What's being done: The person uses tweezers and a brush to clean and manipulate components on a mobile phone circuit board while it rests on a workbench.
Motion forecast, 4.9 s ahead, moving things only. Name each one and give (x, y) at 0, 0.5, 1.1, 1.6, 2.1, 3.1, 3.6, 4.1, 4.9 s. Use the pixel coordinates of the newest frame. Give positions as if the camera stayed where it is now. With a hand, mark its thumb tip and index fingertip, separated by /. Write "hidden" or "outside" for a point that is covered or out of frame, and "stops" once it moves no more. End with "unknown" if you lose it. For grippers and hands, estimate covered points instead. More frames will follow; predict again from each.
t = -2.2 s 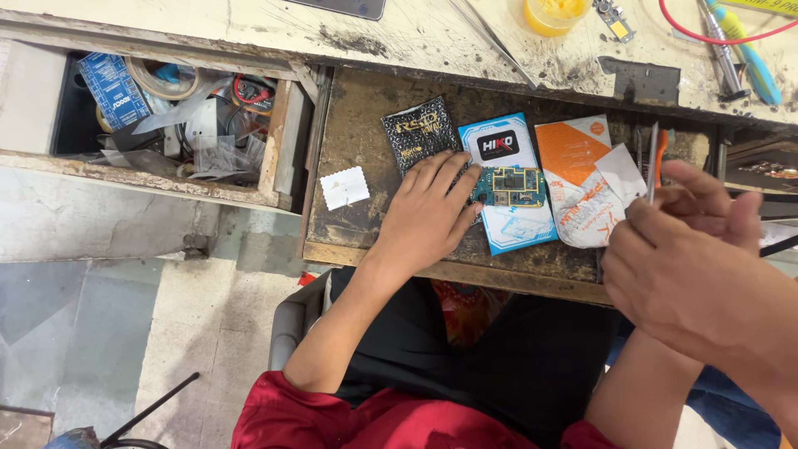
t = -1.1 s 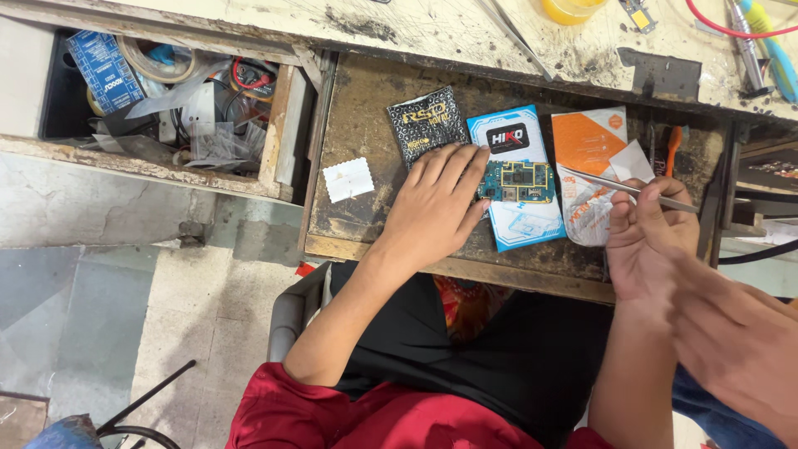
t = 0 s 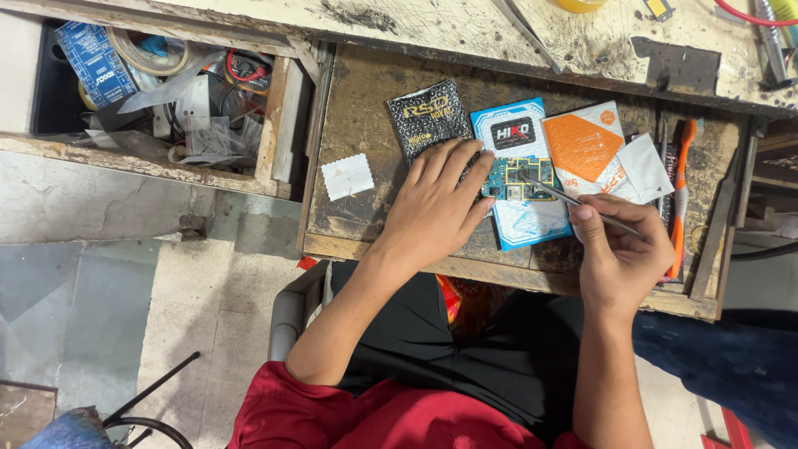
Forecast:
metal tweezers: (581, 205) (577, 205) (576, 213) (621, 207) (582, 201) (550, 207) (550, 210) (565, 213) (706, 240)
phone circuit board: (519, 178) (519, 178) (526, 177) (523, 179) (523, 176) (523, 176) (520, 177) (555, 147) (568, 161)
orange and white packet: (590, 165) (590, 165) (590, 165) (590, 165) (590, 165) (590, 165) (590, 165) (628, 159) (632, 161)
left hand: (492, 202)/(486, 155) (493, 201)/(487, 154) (492, 201)/(487, 153) (488, 201)/(489, 155) (489, 203)/(486, 154) (488, 203)/(483, 154) (487, 204)/(484, 155) (487, 202)/(485, 161) (569, 193)/(572, 92)
right hand: (584, 206)/(600, 207) (582, 207)/(600, 205) (581, 208)/(598, 200) (637, 205)/(638, 207) (583, 202)/(604, 210) (564, 206)/(584, 211) (566, 206)/(582, 210) (573, 207)/(591, 211) (704, 216)/(680, 210)

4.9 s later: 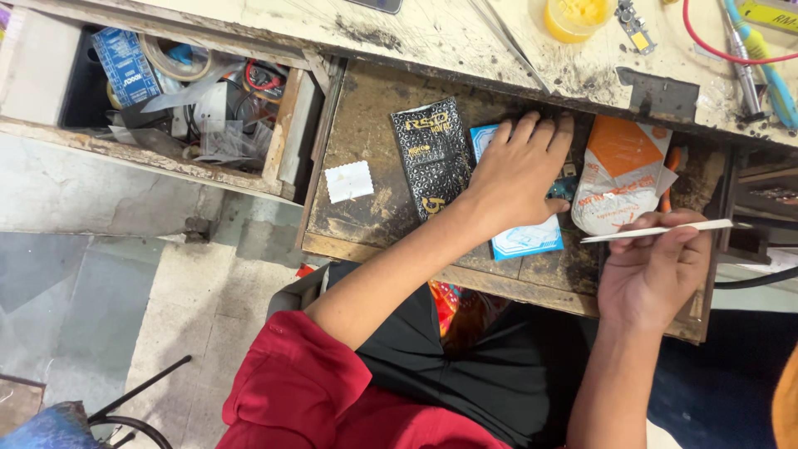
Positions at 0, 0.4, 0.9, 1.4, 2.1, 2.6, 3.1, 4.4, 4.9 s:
metal tweezers: (657, 231) (653, 227) (645, 234) (600, 235) (566, 249) (565, 249) (562, 247) (564, 248) (575, 249)
phone circuit board: (560, 178) (534, 179) (514, 188) (512, 184) (516, 189) (518, 190) (516, 188) (518, 187) (522, 190)
left hand: (561, 209)/(563, 115) (529, 219)/(551, 118) (477, 203)/(549, 155) (498, 221)/(490, 166) (498, 219)/(502, 168) (498, 220)/(502, 168) (497, 219)/(502, 167) (496, 213)/(506, 164) (493, 209)/(508, 169)
right hand: (685, 233)/(664, 228) (640, 229)/(663, 219) (607, 232)/(633, 228) (566, 224)/(592, 224) (542, 230)/(562, 231) (538, 230)/(556, 231) (534, 228)/(552, 230) (541, 228)/(557, 232) (549, 229)/(566, 231)

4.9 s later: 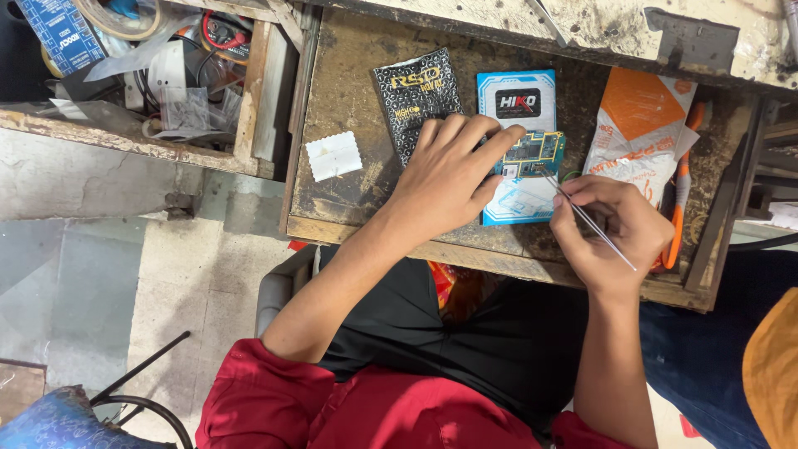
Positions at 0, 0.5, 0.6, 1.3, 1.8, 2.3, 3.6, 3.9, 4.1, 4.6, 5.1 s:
metal tweezers: (589, 221) (577, 225) (578, 225) (573, 224) (570, 225) (580, 224) (579, 228) (585, 226) (604, 224) (592, 203) (601, 190)
left hand: (496, 176)/(515, 129) (493, 176)/(514, 129) (493, 176)/(513, 128) (494, 174)/(513, 129) (494, 174)/(511, 128) (494, 172)/(510, 126) (498, 182)/(505, 132) (500, 183)/(506, 131) (500, 186)/(508, 131) (490, 191)/(509, 130) (487, 190)/(511, 135)
right hand: (560, 198)/(579, 200) (551, 202)/(567, 200) (551, 202)/(566, 202) (545, 200)/(561, 199) (548, 198)/(561, 206) (557, 198)/(575, 208) (555, 202)/(570, 206) (562, 200)/(577, 212) (574, 195)/(594, 208) (562, 198)/(590, 181) (556, 189)/(578, 183)

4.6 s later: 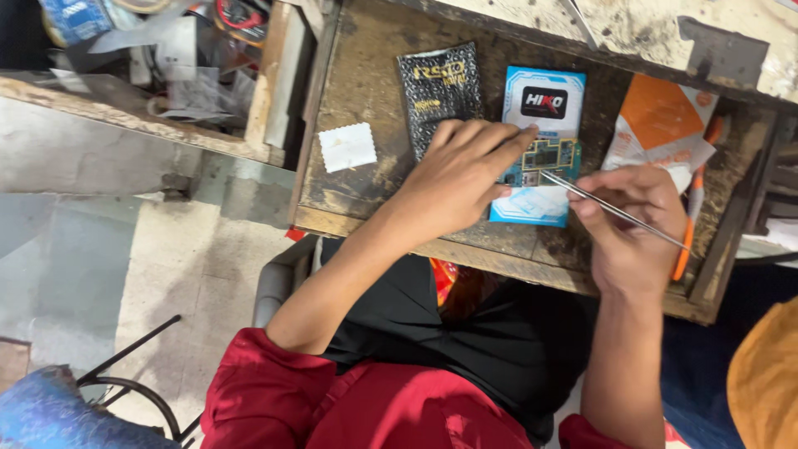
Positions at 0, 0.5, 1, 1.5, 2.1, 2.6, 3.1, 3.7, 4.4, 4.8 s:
metal tweezers: (614, 210) (623, 197) (599, 219) (592, 221) (587, 221) (585, 222) (594, 219) (591, 218) (602, 226) (584, 228)
phone circuit board: (545, 162) (548, 165) (553, 166) stops
left hand: (508, 191)/(534, 130) (505, 190)/(535, 135) (505, 191)/(539, 143) (504, 191)/(539, 145) (504, 192)/(539, 146) (503, 191)/(540, 148) (504, 191)/(539, 147) (504, 192)/(542, 149) (506, 192)/(541, 145) (507, 188)/(540, 142)
right hand: (583, 202)/(613, 186) (577, 193)/(600, 188) (557, 202)/(581, 201) (549, 203)/(571, 203) (546, 202)/(570, 202) (549, 198)/(567, 200) (555, 199)/(577, 197) (553, 200)/(573, 198) (561, 200)/(579, 207) (548, 203)/(566, 209)

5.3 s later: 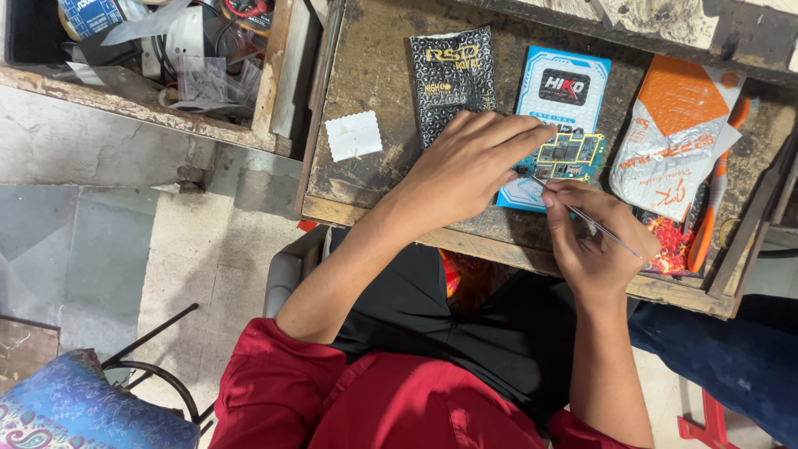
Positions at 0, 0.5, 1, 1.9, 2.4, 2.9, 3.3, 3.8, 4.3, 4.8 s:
metal tweezers: (586, 217) (586, 218) (584, 218) (604, 206) (658, 215) (645, 203) (622, 206) (609, 193) stops
phone circuit board: (566, 156) (562, 155) (563, 157) (579, 148) (578, 142) (580, 152) stops
left hand: (514, 179)/(550, 130) (515, 178)/(551, 111) (516, 178)/(551, 105) (530, 172)/(581, 93) (526, 164)/(575, 86) (528, 168)/(581, 96) (528, 168)/(582, 103) (525, 170)/(581, 103) (523, 168)/(583, 106) (524, 168)/(580, 87)
right hand: (548, 192)/(568, 195) (547, 190)/(565, 193) (550, 192)/(565, 193) (571, 183)/(584, 180) (622, 182)/(648, 192) (618, 173)/(639, 176) (591, 170)/(609, 177) (583, 167)/(604, 175) (582, 164)/(600, 166) (581, 164)/(599, 167)

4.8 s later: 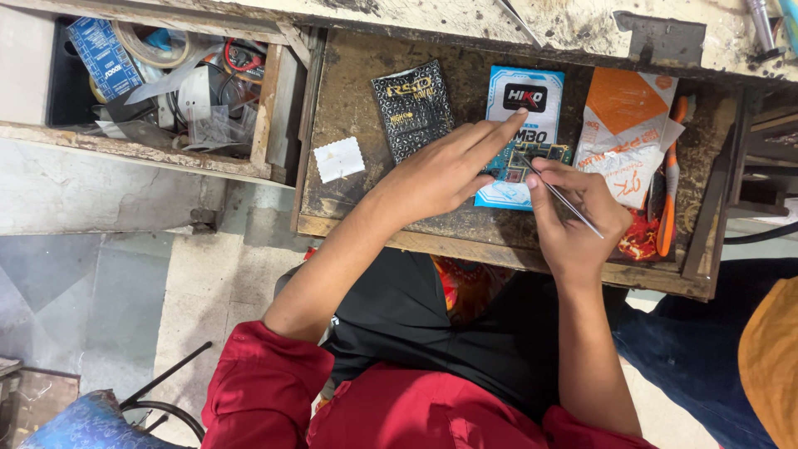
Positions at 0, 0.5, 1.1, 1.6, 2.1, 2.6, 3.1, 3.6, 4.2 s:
metal tweezers: (564, 198) (557, 203) (604, 143) (588, 162) stops
phone circuit board: (535, 162) (535, 164) (536, 161) (532, 162) (530, 167) (527, 164) (532, 169) (525, 183) (518, 180)
orange toothbrush: (671, 177) (671, 177) (671, 177) (671, 172) (599, 200) (587, 198) (609, 199) (593, 204) (589, 215)
left hand: (491, 184)/(521, 111) (493, 186)/(523, 109) (489, 185)/(521, 116) (489, 183)/(519, 117) (490, 183)/(516, 118) (490, 183)/(516, 117) (490, 182)/(518, 133) (506, 201)/(524, 146) (498, 189)/(529, 152)
right hand: (535, 175)/(550, 176) (527, 181)/(541, 180) (594, 170)/(602, 156) (669, 197)/(681, 193) (621, 218)/(627, 209) (591, 210)/(593, 201) (622, 204)/(625, 194) (603, 211)/(610, 215) (596, 216)/(606, 219)

